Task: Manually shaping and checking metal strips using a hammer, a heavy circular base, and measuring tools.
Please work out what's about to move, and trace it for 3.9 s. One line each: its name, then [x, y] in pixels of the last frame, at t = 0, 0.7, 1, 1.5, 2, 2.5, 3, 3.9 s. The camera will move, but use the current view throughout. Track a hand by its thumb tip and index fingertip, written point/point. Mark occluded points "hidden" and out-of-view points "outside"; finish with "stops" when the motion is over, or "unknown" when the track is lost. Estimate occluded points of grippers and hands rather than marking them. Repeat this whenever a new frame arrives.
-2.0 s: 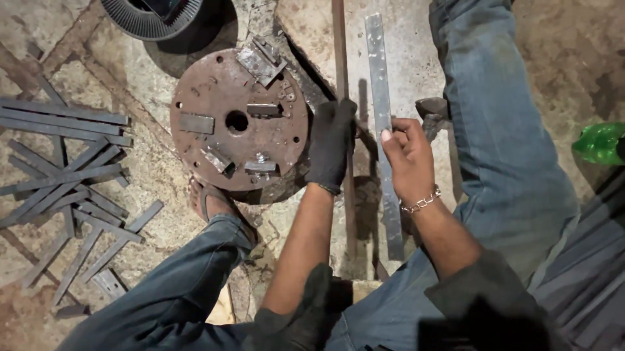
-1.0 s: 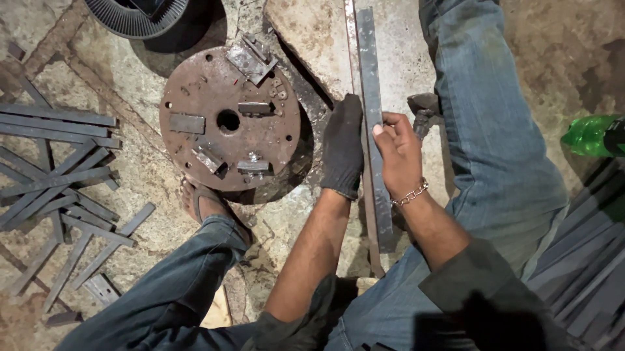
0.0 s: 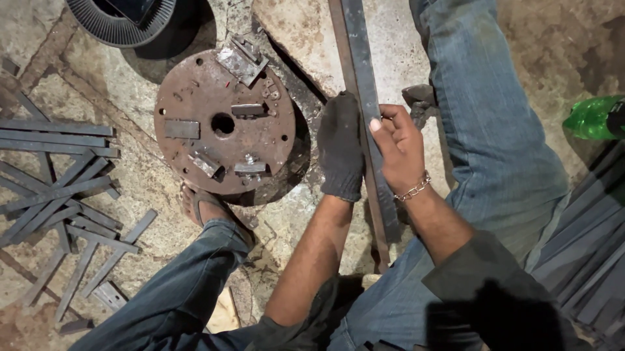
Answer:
flat gray steel strip: [371, 115] [363, 120] [363, 122] [369, 121] [376, 116] [377, 120] [362, 121] [361, 128]
long rusty straightedge bar: [358, 125] [349, 130] [351, 130] [357, 131] [364, 130] [356, 132] [347, 131] [348, 133]
left hand: [346, 99]/[358, 107] [338, 92]/[347, 102] [335, 93]/[347, 99] [342, 93]/[354, 108] [351, 97]/[361, 110] [351, 94]/[361, 108] [338, 89]/[351, 106] [329, 83]/[342, 109]
right hand: [374, 125]/[373, 112] [364, 131]/[366, 122] [365, 132]/[367, 121] [370, 127]/[372, 118] [376, 123]/[378, 112] [376, 125]/[377, 116] [365, 133]/[368, 124] [362, 139]/[363, 128]

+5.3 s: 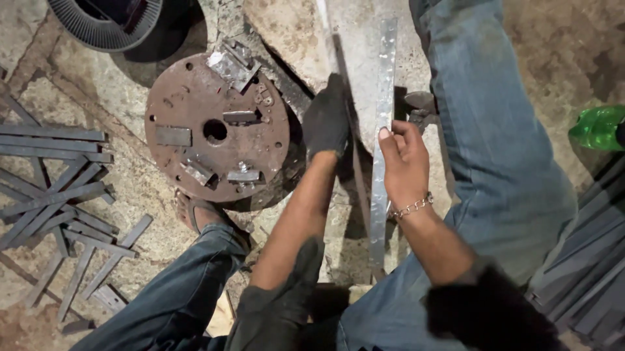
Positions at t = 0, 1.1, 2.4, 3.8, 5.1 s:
flat gray steel strip: [383, 142] [215, 202] [240, 136] [246, 123] [240, 124]
long rusty straightedge bar: [348, 122] [337, 77] stops
metal-handled hammer: [418, 119] [418, 119] [423, 108] [291, 164] [286, 159]
left hand: [333, 73]/[343, 99] [210, 189]/[196, 181] [242, 184]/[244, 186] [257, 192]/[253, 193] [249, 189]/[251, 192]
right hand: [383, 133]/[386, 129] [287, 172]/[273, 168] [402, 137]/[414, 137] [271, 194]/[283, 178] [267, 191]/[283, 180]

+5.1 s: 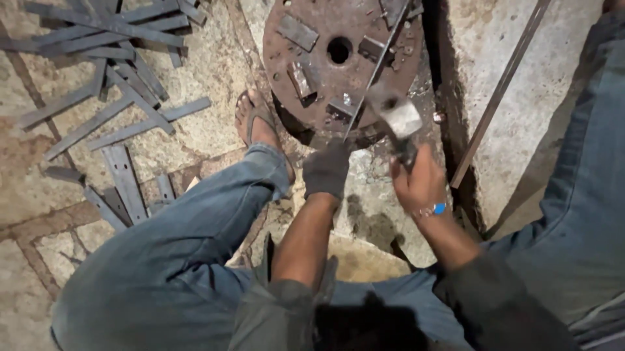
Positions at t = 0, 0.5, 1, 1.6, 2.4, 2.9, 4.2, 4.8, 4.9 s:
flat gray steel strip: [374, 80] [367, 91] [368, 89] [372, 74] [361, 93] [366, 107] [372, 79] [356, 97] [360, 90]
metal-handled hammer: [402, 138] [421, 129] [406, 132] [396, 126] [404, 139] [426, 132] [393, 146] [419, 138] [460, 125]
left hand: [343, 149]/[338, 152] [333, 169]/[331, 167] [340, 164]/[336, 166] [355, 127]/[348, 128] [329, 174]/[324, 177] [338, 177]/[330, 183] [343, 140]/[338, 144] [331, 168]/[326, 173] [334, 165]/[328, 173]
right hand: [392, 161]/[407, 158] [401, 149]/[422, 144] [390, 152]/[412, 148] [392, 139]/[406, 138] [390, 161]/[408, 157] [404, 147]/[426, 137] [382, 155]/[399, 152] [402, 155]/[416, 158] [429, 147]/[441, 153]

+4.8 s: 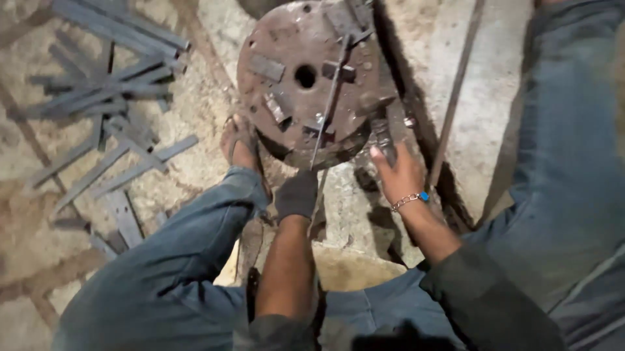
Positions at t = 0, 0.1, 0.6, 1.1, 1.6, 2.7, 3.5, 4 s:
flat gray steel strip: [328, 109] [330, 103] [369, 91] [422, 66] [413, 89] [498, 121] [463, 136] [462, 125]
long rusty straightedge bar: [457, 86] [457, 86] [457, 86] [457, 86] [457, 86] [448, 139] [443, 120] [446, 122]
metal-handled hammer: [384, 137] [418, 120] [494, 143] [510, 139] stops
left hand: [314, 175]/[312, 181] [317, 173]/[313, 181] [369, 156]/[364, 157] [431, 84]/[400, 110] outside [469, 136]/[461, 116] [452, 115]/[457, 105] [452, 115]/[454, 107]
right hand: [372, 154]/[387, 156] [396, 144]/[410, 149] [472, 156]/[501, 143] [482, 115]/[503, 69] [471, 162]/[477, 150] [496, 129]/[494, 117] [462, 143]/[461, 144] [458, 140]/[457, 141]

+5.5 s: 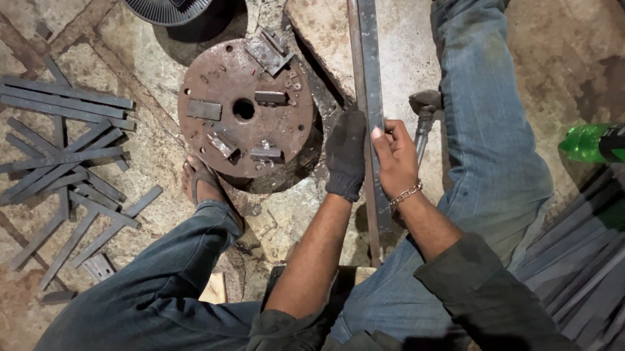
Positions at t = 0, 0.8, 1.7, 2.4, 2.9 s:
flat gray steel strip: [376, 115] [376, 118] [404, 110] [373, 121] [373, 121]
long rusty straightedge bar: [364, 125] [365, 128] [352, 130] [359, 131] [359, 131]
right hand: [376, 132]/[374, 131] [376, 134]/[375, 132] [416, 118]/[385, 120] [377, 134]/[375, 139] [380, 135]/[377, 140]

